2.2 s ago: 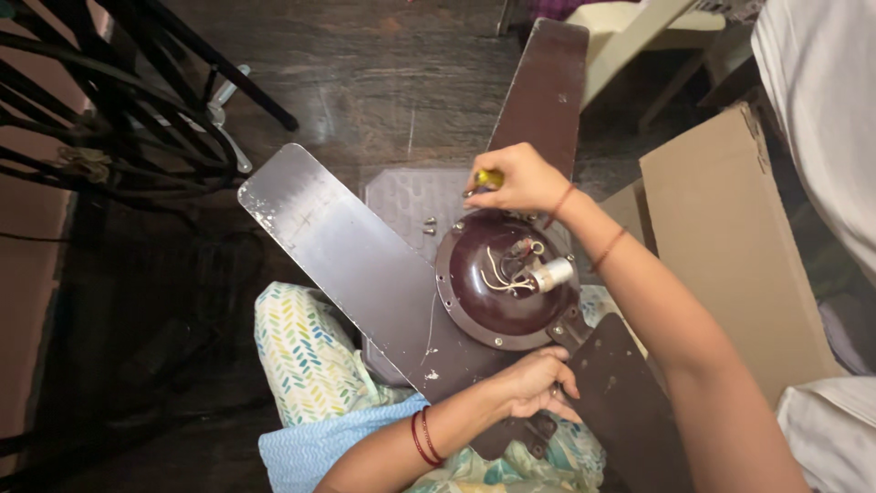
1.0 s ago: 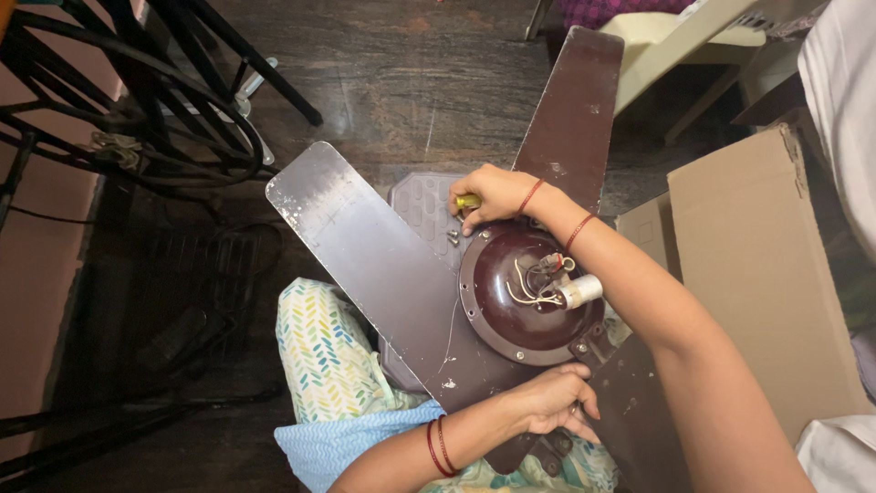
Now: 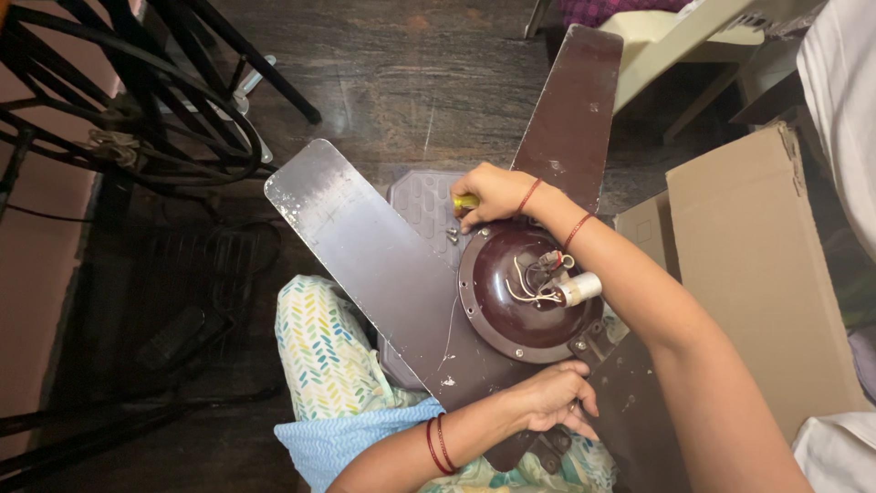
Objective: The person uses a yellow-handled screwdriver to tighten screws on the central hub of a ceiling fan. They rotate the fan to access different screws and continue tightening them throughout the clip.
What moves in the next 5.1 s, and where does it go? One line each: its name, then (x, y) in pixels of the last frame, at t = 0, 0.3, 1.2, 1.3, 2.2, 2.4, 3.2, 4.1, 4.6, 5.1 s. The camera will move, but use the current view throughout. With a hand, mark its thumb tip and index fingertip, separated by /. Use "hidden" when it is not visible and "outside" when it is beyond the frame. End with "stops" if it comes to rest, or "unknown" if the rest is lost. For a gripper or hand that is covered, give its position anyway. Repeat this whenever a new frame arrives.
yellow-handled screwdriver: (465, 201) (465, 201) (607, 347) (606, 345) (592, 342) (598, 343) (594, 339) (596, 338) (597, 344) (599, 346)
left hand: (592, 404)/(594, 371) (591, 404)/(593, 371) (580, 397)/(589, 367) (581, 396)/(583, 363) (580, 389)/(597, 366) stops
right hand: (464, 232)/(461, 214) (464, 232)/(452, 210) (579, 355)/(587, 337) (578, 353)/(587, 335) (593, 348)/(580, 329) (578, 349)/(575, 324) (589, 345)/(578, 328) (581, 339)/(582, 325) (591, 347)/(576, 328) (575, 346)/(579, 327)

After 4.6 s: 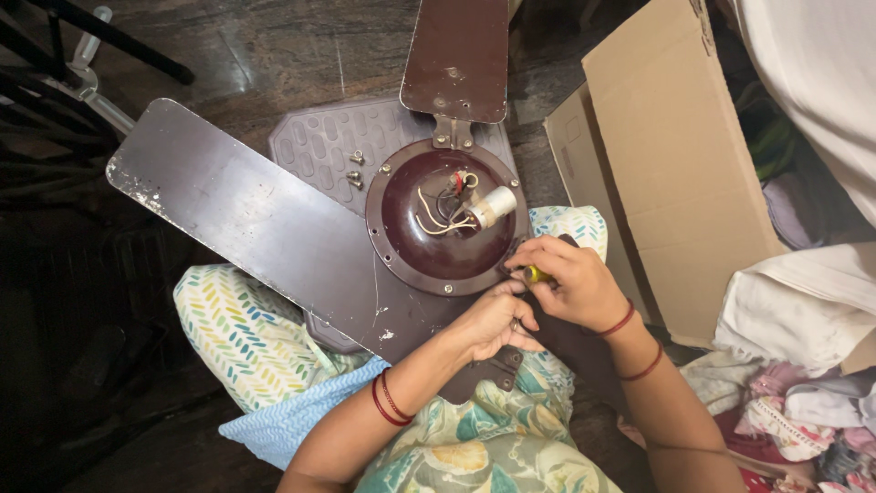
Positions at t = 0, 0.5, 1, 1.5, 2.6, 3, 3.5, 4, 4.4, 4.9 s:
yellow-handled screwdriver: (535, 274) (537, 275) (536, 273) (532, 261) (526, 262) (524, 259) (521, 262) stops

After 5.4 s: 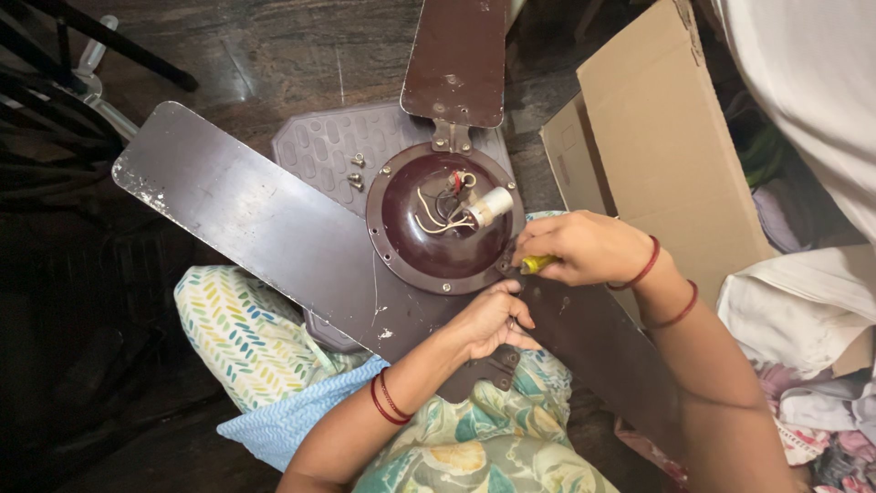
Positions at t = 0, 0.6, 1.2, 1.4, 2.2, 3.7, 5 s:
yellow-handled screwdriver: (535, 263) (511, 176) (374, 153) (376, 153) (666, 242) (520, 336) (592, 244)
brown fan blade: (613, 359) (613, 359) (613, 359) (613, 359) (711, 441) (355, 329) (357, 307)
small metal screw: (515, 260) (466, 197) (368, 164) (372, 166) (381, 176) stops
left hand: (527, 317)/(527, 284) (530, 318)/(527, 286) (527, 323)/(528, 292) (532, 329)/(530, 294) (532, 348)/(545, 315) (137, 263)/(158, 234) (258, 195)/(205, 167)
right hand: (543, 273)/(520, 263) (483, 200)/(480, 186) (377, 173)/(376, 160) (382, 175)/(375, 162) (643, 261)/(621, 258) (499, 336)/(491, 320) (561, 226)/(564, 217)

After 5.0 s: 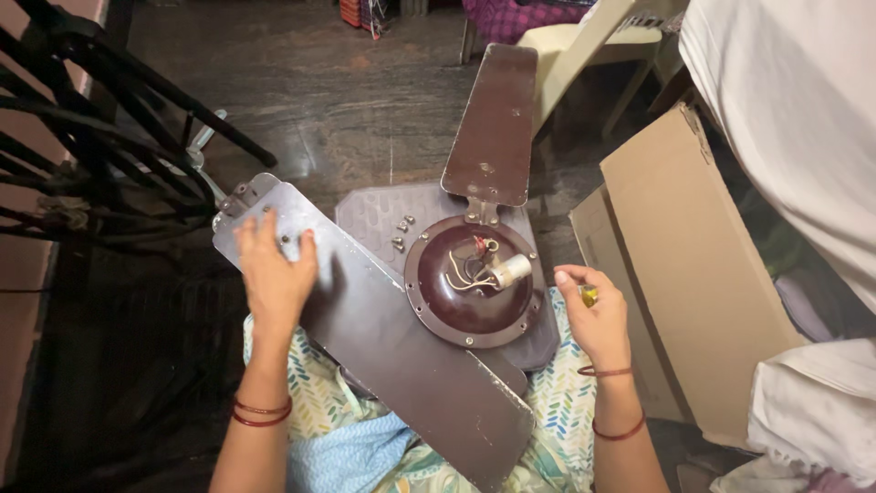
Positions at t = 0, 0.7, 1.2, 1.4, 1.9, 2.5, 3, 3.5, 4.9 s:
yellow-handled screwdriver: (587, 293) (522, 260) (548, 261) (546, 270) (561, 279) (581, 219) (536, 217) (521, 212) (508, 205)
maroon ceiling fan motor hub: (474, 281) (483, 282) (504, 286) (502, 291) (516, 300) (516, 298) stops
brown fan blade: (376, 336) (359, 314) stops
left hand: (307, 234)/(270, 210) (441, 236)/(424, 250) (474, 278)/(435, 273) (473, 286)/(434, 280) (486, 302)/(445, 290) (504, 318)/(434, 246) (504, 322)/(453, 233) stops
right hand: (559, 275)/(563, 268) (475, 263)/(496, 250) (505, 272)/(518, 263) (504, 278)/(517, 266) (522, 295)/(526, 271) (631, 181)/(577, 197) (524, 204)/(530, 225) (510, 197)/(518, 218) (495, 219)/(505, 219)

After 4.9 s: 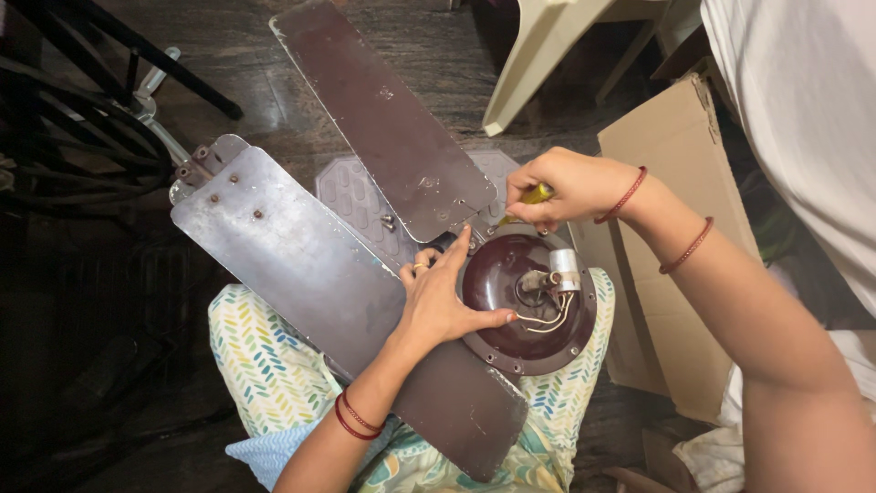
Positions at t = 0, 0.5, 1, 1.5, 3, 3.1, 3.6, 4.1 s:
right hand: (512, 217)/(521, 217) (509, 197)/(522, 211) (517, 212)/(523, 222) (516, 222)/(523, 224) (513, 215)/(526, 227) (516, 216)/(529, 227) (513, 225)/(521, 226) (517, 210)/(515, 208)

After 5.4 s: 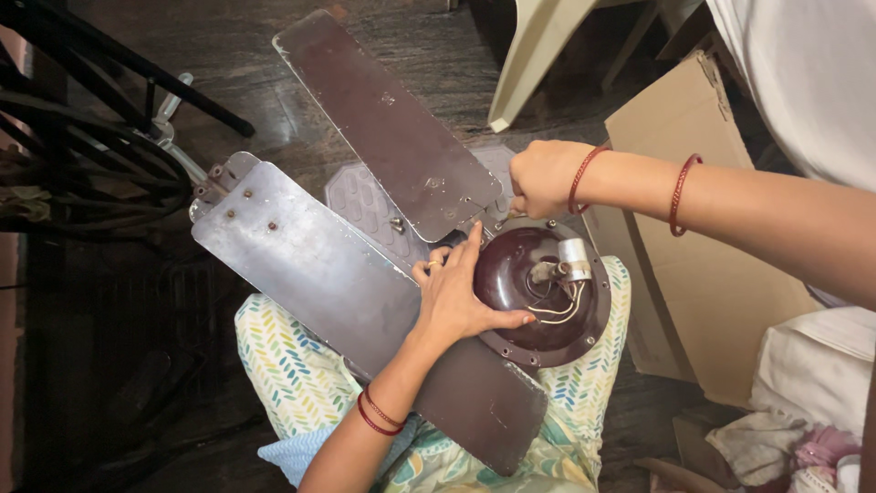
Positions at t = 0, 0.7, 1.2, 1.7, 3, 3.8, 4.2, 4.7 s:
yellow-handled screwdriver: (512, 214) (511, 214) (513, 215) (515, 220) (517, 224) (498, 226) hidden hidden
right hand: (517, 213)/(532, 205) (529, 218)/(533, 210) (543, 222)/(538, 207) (552, 224)/(551, 208) (523, 239)/(512, 227) (507, 233)/(502, 228) (512, 239)/(510, 228) (509, 233)/(519, 227)

